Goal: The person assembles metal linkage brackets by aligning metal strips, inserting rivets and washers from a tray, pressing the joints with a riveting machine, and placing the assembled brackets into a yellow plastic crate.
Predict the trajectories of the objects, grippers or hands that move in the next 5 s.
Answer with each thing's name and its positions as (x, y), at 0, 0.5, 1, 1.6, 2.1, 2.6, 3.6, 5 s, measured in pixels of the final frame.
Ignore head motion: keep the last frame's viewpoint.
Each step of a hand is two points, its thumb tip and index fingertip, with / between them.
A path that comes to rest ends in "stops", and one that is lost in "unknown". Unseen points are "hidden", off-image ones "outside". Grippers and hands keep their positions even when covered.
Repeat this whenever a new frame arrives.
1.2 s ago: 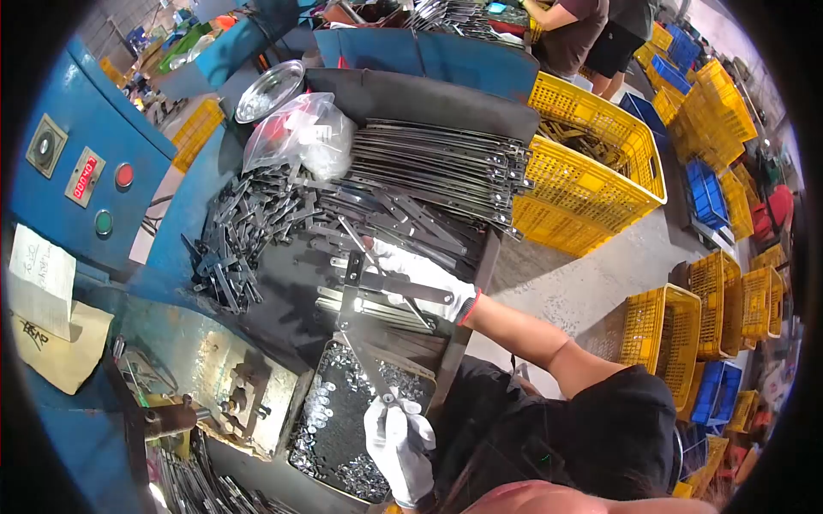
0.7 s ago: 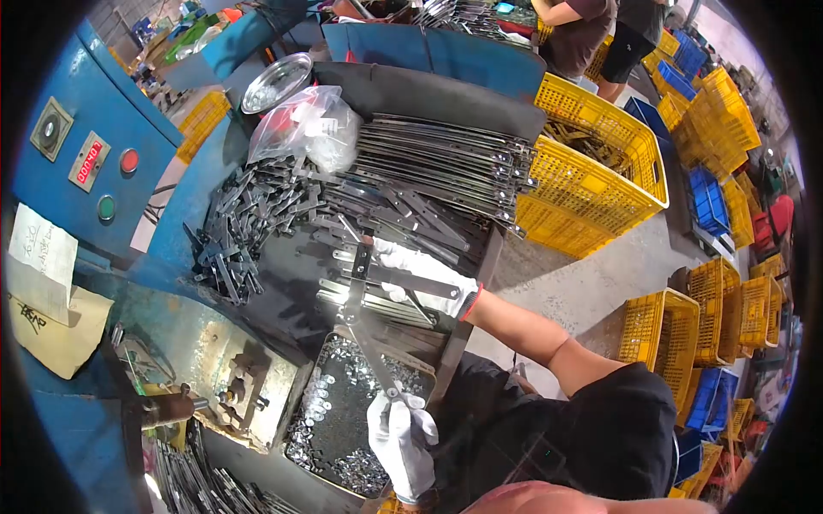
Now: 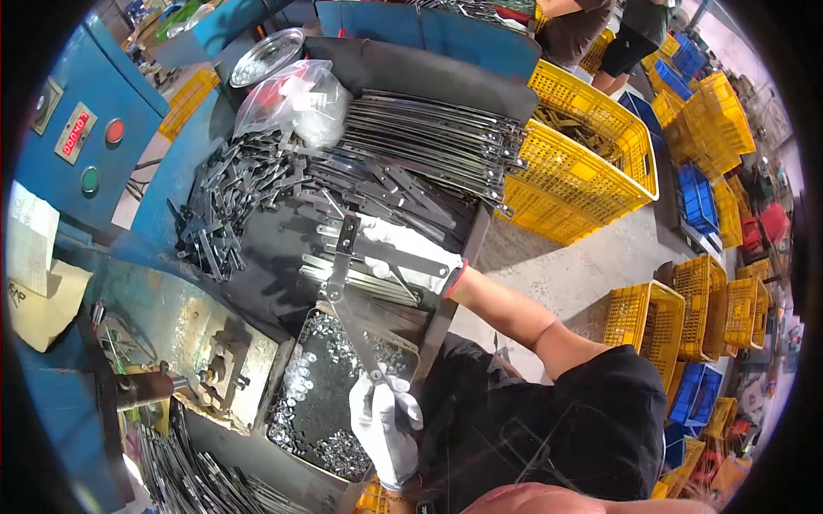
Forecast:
three-piece hinged metal linkage bracket: (338, 275) (315, 290) (334, 303) (356, 282) (339, 280) (343, 264) (351, 260) (306, 298)
slim flat metal link strip: (369, 243) (333, 154) (273, 164) (417, 257) (419, 259) (426, 265) (434, 268) (412, 250)
left hand: (381, 390)/(378, 374) (358, 409)/(357, 389) (342, 423)/(350, 407) (369, 405)/(375, 392) (365, 389)/(367, 376) (369, 377)/(367, 363) (374, 377)/(368, 359) (338, 402)/(357, 402)
right hand: (365, 236)/(346, 225) (332, 165)/(312, 140) (269, 169)/(257, 182) (442, 263)/(417, 263) (439, 268)/(420, 266) (436, 271)/(419, 271) (434, 280)/(426, 287) (433, 256)/(423, 249)

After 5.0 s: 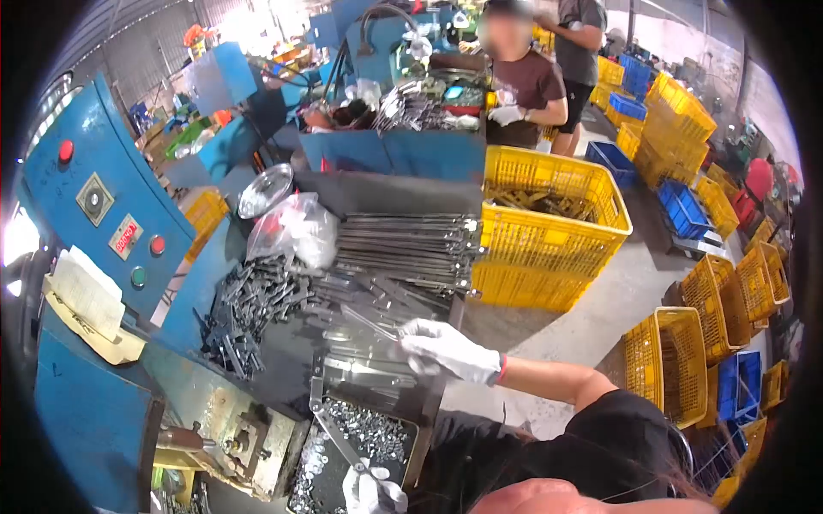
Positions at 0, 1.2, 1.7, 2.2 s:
three-piece hinged metal linkage bracket: (316, 385) (355, 338) (330, 345) (323, 350)
slim flat metal link strip: (390, 335) (414, 328) (406, 331) (406, 328)
left hand: (350, 471)/(368, 470) (384, 433)/(387, 421) (375, 439)/(373, 425) (367, 444)/(362, 428)
right hand: (406, 337)/(399, 334) (427, 341)/(407, 326) stops

